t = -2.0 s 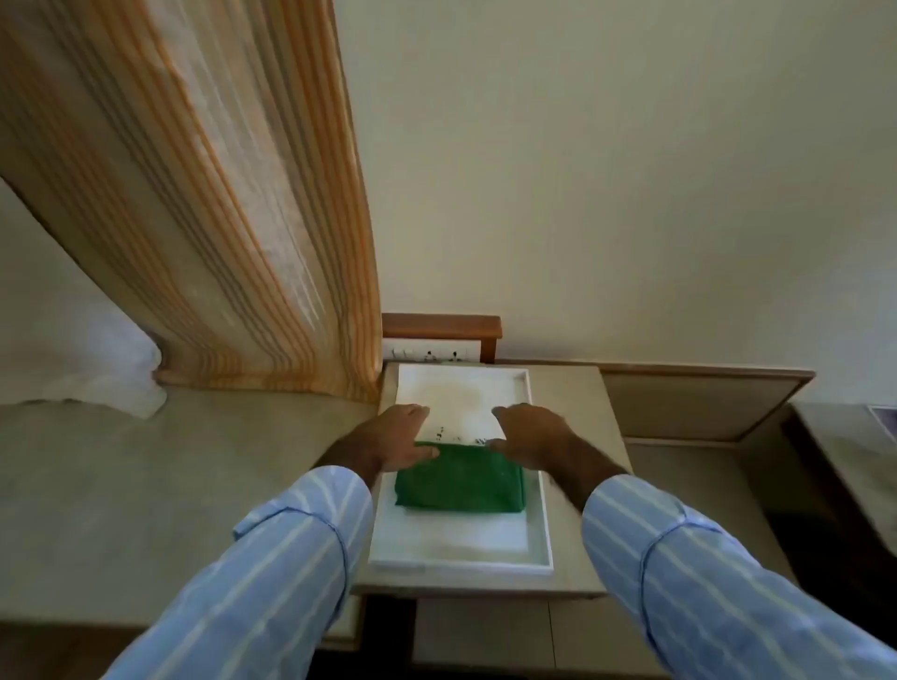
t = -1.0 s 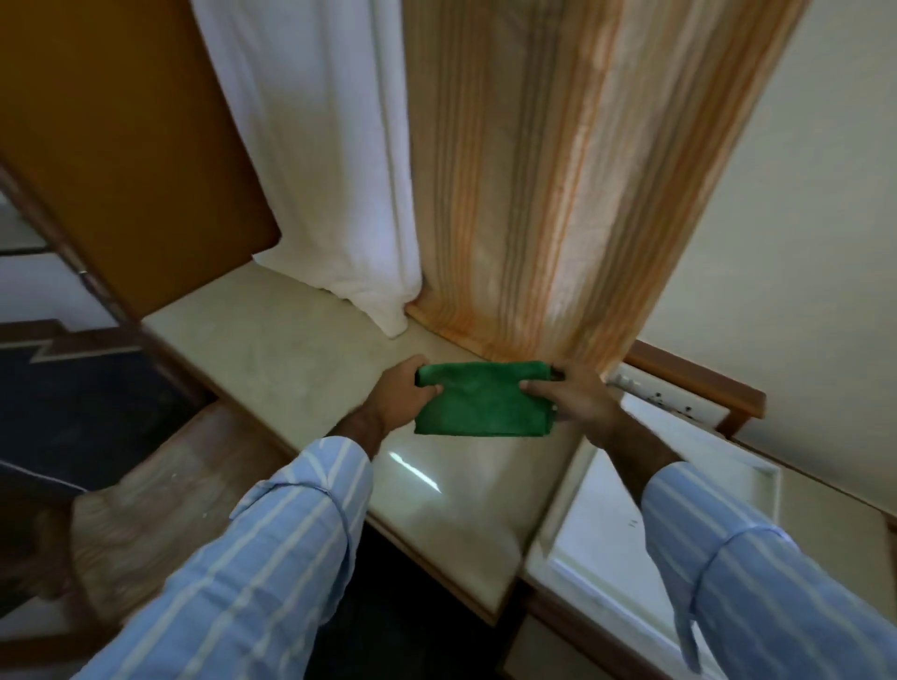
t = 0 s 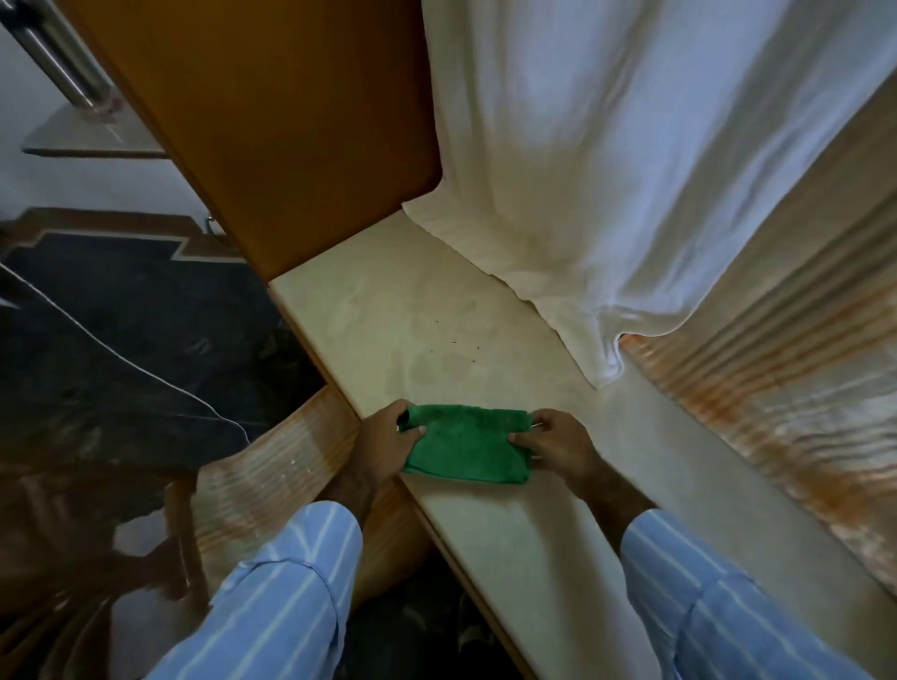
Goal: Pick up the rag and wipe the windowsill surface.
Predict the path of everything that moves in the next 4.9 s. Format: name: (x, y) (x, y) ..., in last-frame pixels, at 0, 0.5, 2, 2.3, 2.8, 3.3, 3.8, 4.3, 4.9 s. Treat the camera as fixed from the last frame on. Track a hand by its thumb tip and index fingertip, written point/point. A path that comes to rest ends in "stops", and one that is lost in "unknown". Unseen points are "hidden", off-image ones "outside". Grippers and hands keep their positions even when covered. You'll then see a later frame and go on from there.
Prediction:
folded green rag: (468, 443) (449, 399) (432, 359) (438, 389) (451, 331) (439, 349) (413, 373) (426, 365) (453, 385)
left hand: (424, 429)/(416, 423) (411, 386)/(400, 371) (445, 377)/(432, 365) (448, 402)/(440, 392) (460, 343)/(454, 336) (448, 363)/(442, 353) (418, 390)/(418, 376) (436, 381)/(428, 369) (456, 403)/(455, 388)
right hand: (511, 441)/(519, 433) (484, 406)/(496, 404) (524, 399)/(537, 374) stops

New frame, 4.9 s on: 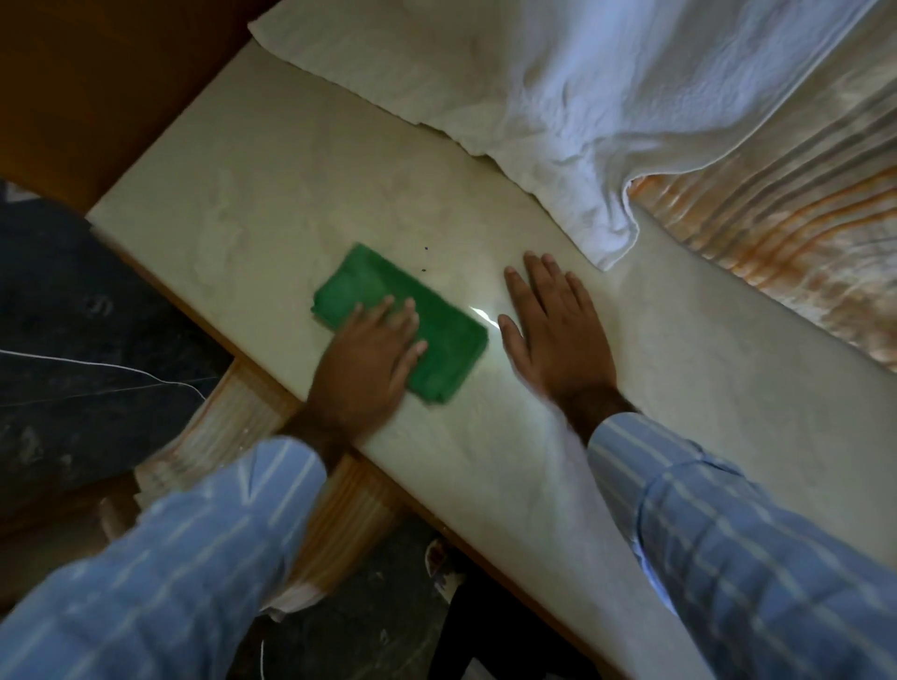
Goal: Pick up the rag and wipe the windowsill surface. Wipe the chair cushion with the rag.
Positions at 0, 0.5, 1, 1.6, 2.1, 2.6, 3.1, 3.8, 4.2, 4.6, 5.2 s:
folded green rag: (401, 321) (420, 233) (411, 332) (416, 217) (379, 268) (387, 248) (418, 318) (351, 351) (228, 510) (247, 517) (201, 457)
left hand: (412, 344)/(407, 318) (435, 250)/(426, 234) (422, 357)/(417, 331) (433, 237)/(424, 215) (377, 296)/(384, 266) (398, 282)/(392, 244) (381, 292)/(382, 278) (300, 348)/(289, 347) (181, 538)/(176, 528) (207, 550)/(202, 542) (211, 476)/(188, 455)
right hand: (506, 311)/(518, 263) (505, 311)/(517, 262) (507, 309)/(519, 262) (508, 311)/(518, 263) (513, 309)/(518, 263) (513, 310)/(518, 264) (508, 308)/(507, 287) (379, 304)/(398, 309) (256, 485)/(261, 443) (275, 486)/(280, 480) (281, 408)/(285, 389)

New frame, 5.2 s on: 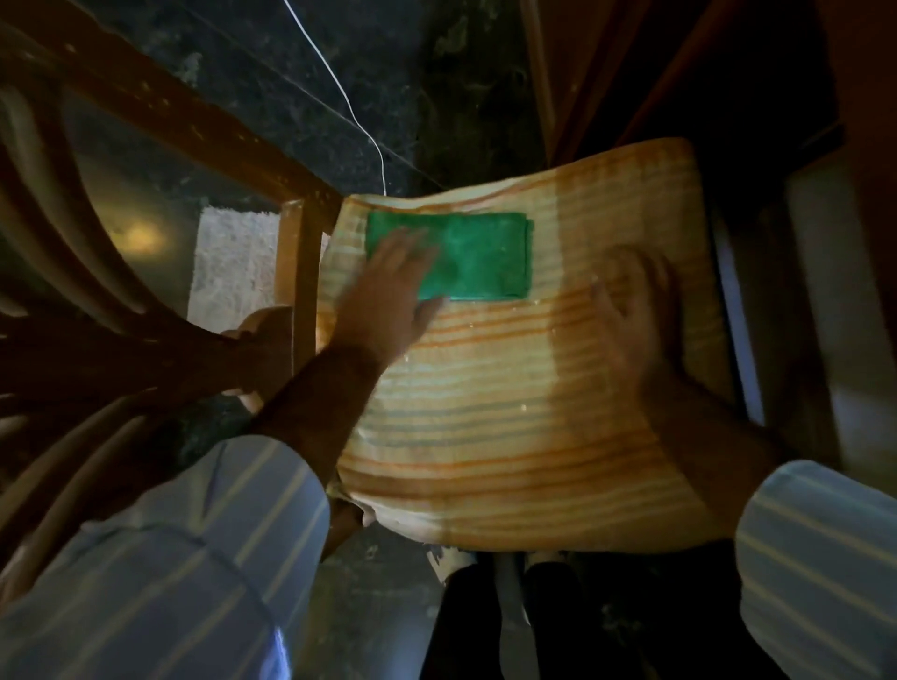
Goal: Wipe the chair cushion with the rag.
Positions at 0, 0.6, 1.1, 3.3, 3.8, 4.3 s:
folded green rag: (448, 257) (441, 266) (450, 490) (516, 521) (390, 299) (439, 456)
left hand: (441, 294)/(433, 240) (419, 295)/(438, 262) (418, 539)/(442, 477) (482, 524)/(510, 480) (379, 338)/(392, 298) (457, 511)/(456, 453)
right hand: (594, 287)/(608, 263) (606, 326)/(628, 279) (606, 326)/(629, 280) unknown

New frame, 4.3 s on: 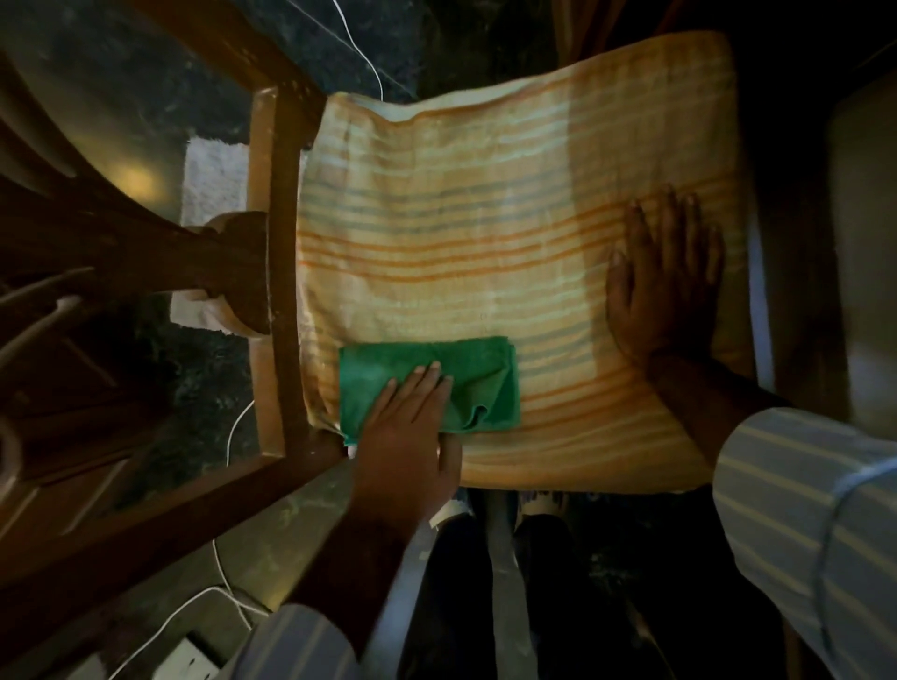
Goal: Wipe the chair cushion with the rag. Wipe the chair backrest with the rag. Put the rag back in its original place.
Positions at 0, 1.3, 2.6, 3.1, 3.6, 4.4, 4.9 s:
folded green rag: (429, 384) hidden outside hidden outside hidden hidden
right hand: (623, 252)/(642, 200) outside outside unknown

